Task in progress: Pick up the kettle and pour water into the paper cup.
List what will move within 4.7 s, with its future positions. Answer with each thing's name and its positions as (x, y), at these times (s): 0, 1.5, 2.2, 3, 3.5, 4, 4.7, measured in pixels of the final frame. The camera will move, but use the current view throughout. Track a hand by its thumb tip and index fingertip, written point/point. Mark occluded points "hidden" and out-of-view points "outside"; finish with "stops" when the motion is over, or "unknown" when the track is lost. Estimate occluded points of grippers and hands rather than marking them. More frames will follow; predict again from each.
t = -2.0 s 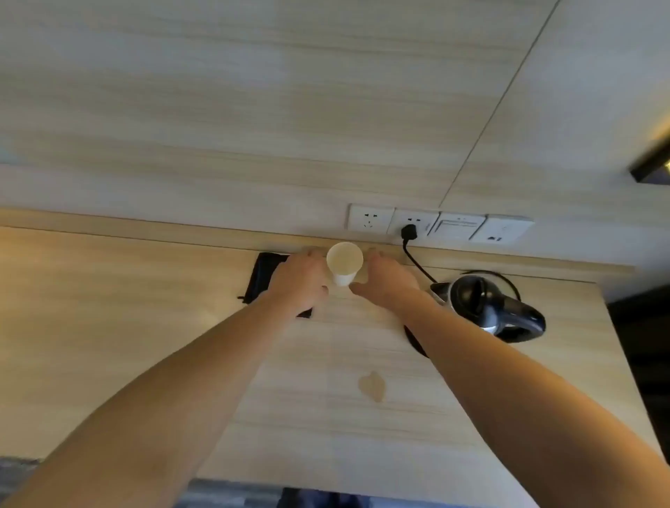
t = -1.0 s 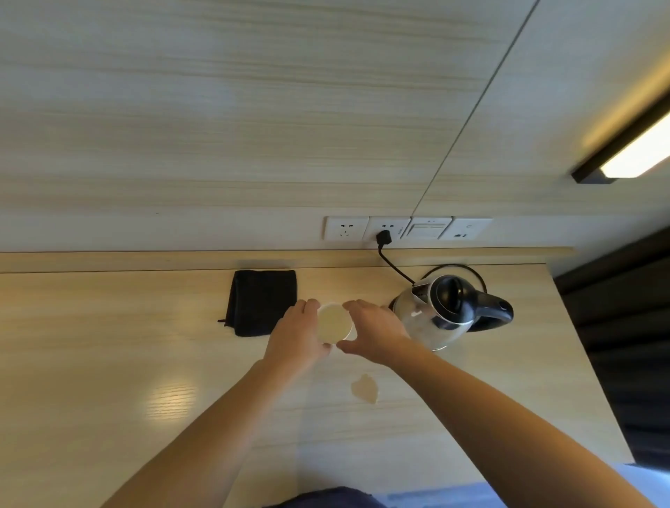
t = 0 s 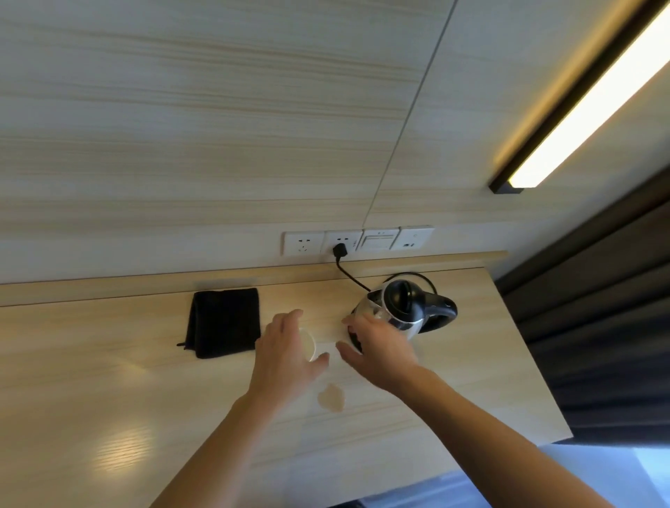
steel electric kettle: (398, 311) (380, 335) (370, 345) (369, 342) (370, 338) stops
left hand: (328, 350)/(298, 306) (395, 357)/(360, 328) (388, 361)/(348, 347) (386, 356)/(351, 353) (384, 353)/(356, 351) (384, 351)/(354, 345) (381, 355)/(360, 357)
right hand: (337, 339)/(343, 318) (379, 326)/(397, 326) (344, 331)/(373, 324) (333, 332)/(365, 320) (331, 328)/(362, 318) stops

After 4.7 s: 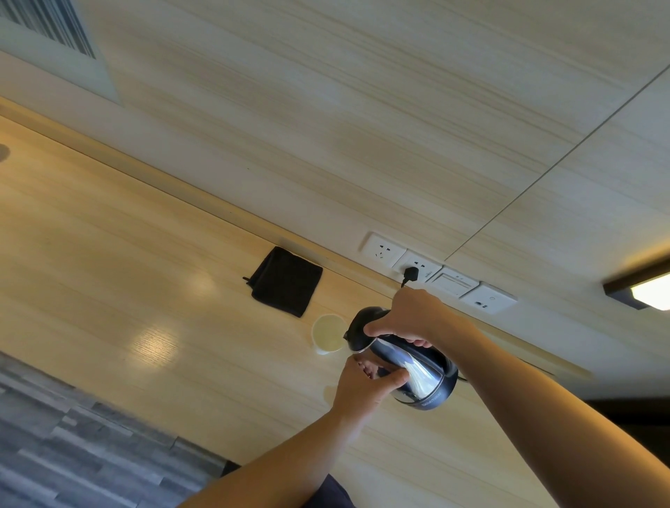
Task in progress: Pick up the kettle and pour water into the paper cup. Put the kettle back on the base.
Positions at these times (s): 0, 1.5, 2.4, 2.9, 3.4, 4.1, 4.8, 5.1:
white paper cup: (329, 334) (329, 334) (329, 334) (329, 334) (329, 334) (329, 332) (351, 288) (352, 288)
steel electric kettle: (401, 358) (398, 354) (429, 358) (430, 360) (441, 363) stops
left hand: (401, 381)/(381, 373) (415, 386)/(393, 344) (440, 391)/(424, 349) (406, 384)/(383, 328) (324, 358)/(323, 298) (322, 349)/(329, 316) (347, 302)/(352, 274) (347, 301)/(354, 273)
right hand: (368, 327)/(399, 335) (412, 348)/(432, 362) (463, 370)/(475, 384) (474, 372)/(484, 361) (352, 362)/(371, 325) (325, 350)/(344, 328) (351, 304)/(361, 278) (350, 304)/(364, 279)

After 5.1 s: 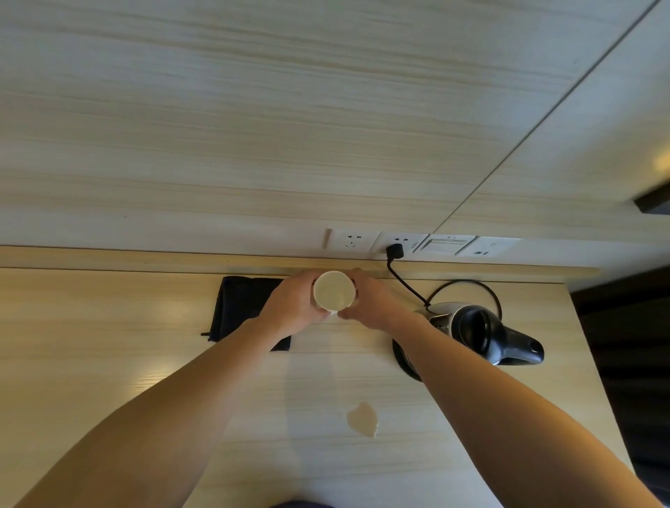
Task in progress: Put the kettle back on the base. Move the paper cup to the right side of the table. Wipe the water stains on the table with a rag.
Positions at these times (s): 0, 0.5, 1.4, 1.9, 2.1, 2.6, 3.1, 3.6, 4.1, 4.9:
black folded rag: (245, 306) (245, 306) (253, 311) (267, 387) (268, 422) (268, 469) outside (319, 489) (318, 343) (325, 389)
left hand: (334, 315)/(329, 277) (263, 352)/(241, 312) (204, 411)/(186, 370) (203, 410)/(185, 370) (202, 412)/(184, 370) (202, 414)/(184, 372) (218, 420)/(207, 379) (268, 429)/(259, 388) stops
right hand: (339, 317)/(343, 277) (357, 327)/(338, 285) (221, 335)/(230, 291) (231, 420)/(239, 366) (232, 460)/(240, 401) outside/(240, 448) outside/(242, 498) (322, 482)/(309, 478) (293, 368)/(302, 329) (298, 418)/(303, 377)

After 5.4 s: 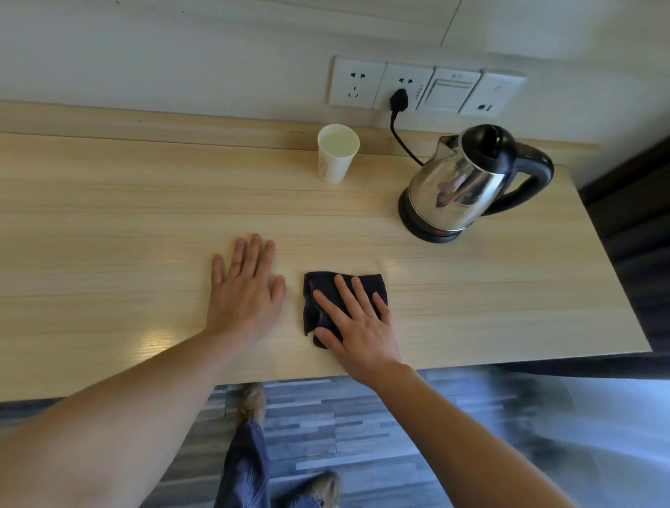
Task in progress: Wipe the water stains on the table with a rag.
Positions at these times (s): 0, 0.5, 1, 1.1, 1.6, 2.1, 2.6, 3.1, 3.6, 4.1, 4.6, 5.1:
black folded rag: (343, 306) (352, 362) (417, 267) (399, 218) (369, 216) (383, 254) (402, 307) (417, 354) (506, 269) (460, 259) (462, 305) (465, 365)
left hand: (278, 273)/(266, 238) (311, 285)/(304, 248) (328, 291)/(314, 254) (328, 291)/(313, 253) (328, 293)/(314, 258) (327, 291)/(314, 255) (327, 293)/(314, 256) (377, 300)/(368, 261) (388, 304)/(375, 268) (390, 303)/(377, 267) (387, 304)/(375, 268) (426, 310)/(412, 271)
right hand: (319, 324)/(319, 288) (352, 376)/(338, 358) (430, 250)/(406, 243) (407, 209)/(393, 212) (342, 224)/(347, 194) (361, 264)/(362, 230) (377, 321)/(378, 283) (406, 366)/(394, 345) (510, 257)/(496, 251) (442, 269)/(443, 240) (441, 317)/(444, 284) (461, 373)/(450, 351)

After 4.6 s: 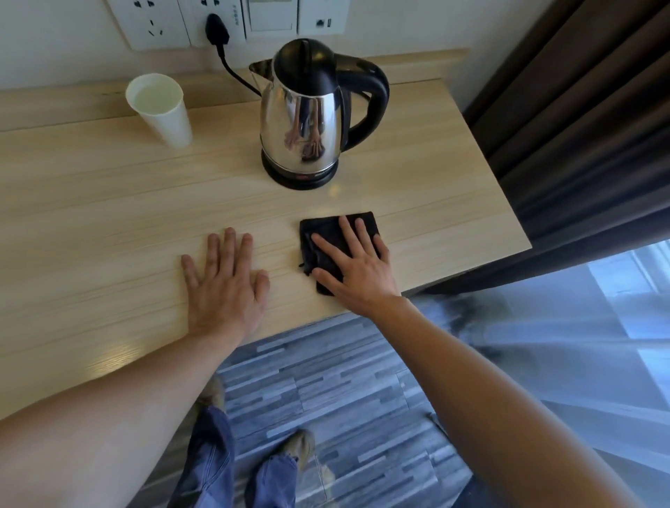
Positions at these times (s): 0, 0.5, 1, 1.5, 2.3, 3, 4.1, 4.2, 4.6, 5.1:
black folded rag: (338, 249) (345, 308) (388, 175) (377, 196) (336, 350) (80, 251) (78, 152) (80, 156) (73, 147) (65, 142)
left hand: (260, 267)/(241, 232) (298, 263)/(279, 226) (302, 265)/(285, 229) (303, 264)/(285, 228) (275, 297)/(276, 297) outside/(19, 224) (32, 132)/(40, 154) (34, 137)/(41, 152) (61, 154)/(47, 131) (48, 150)/(24, 120)
right hand: (317, 266)/(318, 231) (339, 317)/(333, 298) (384, 175)/(382, 162) (353, 209)/(361, 177) (363, 311)/(321, 320) (103, 222)/(102, 232) (104, 120)/(126, 129) (107, 127)/(129, 127) (85, 152)/(102, 119) (73, 162)/(104, 120)

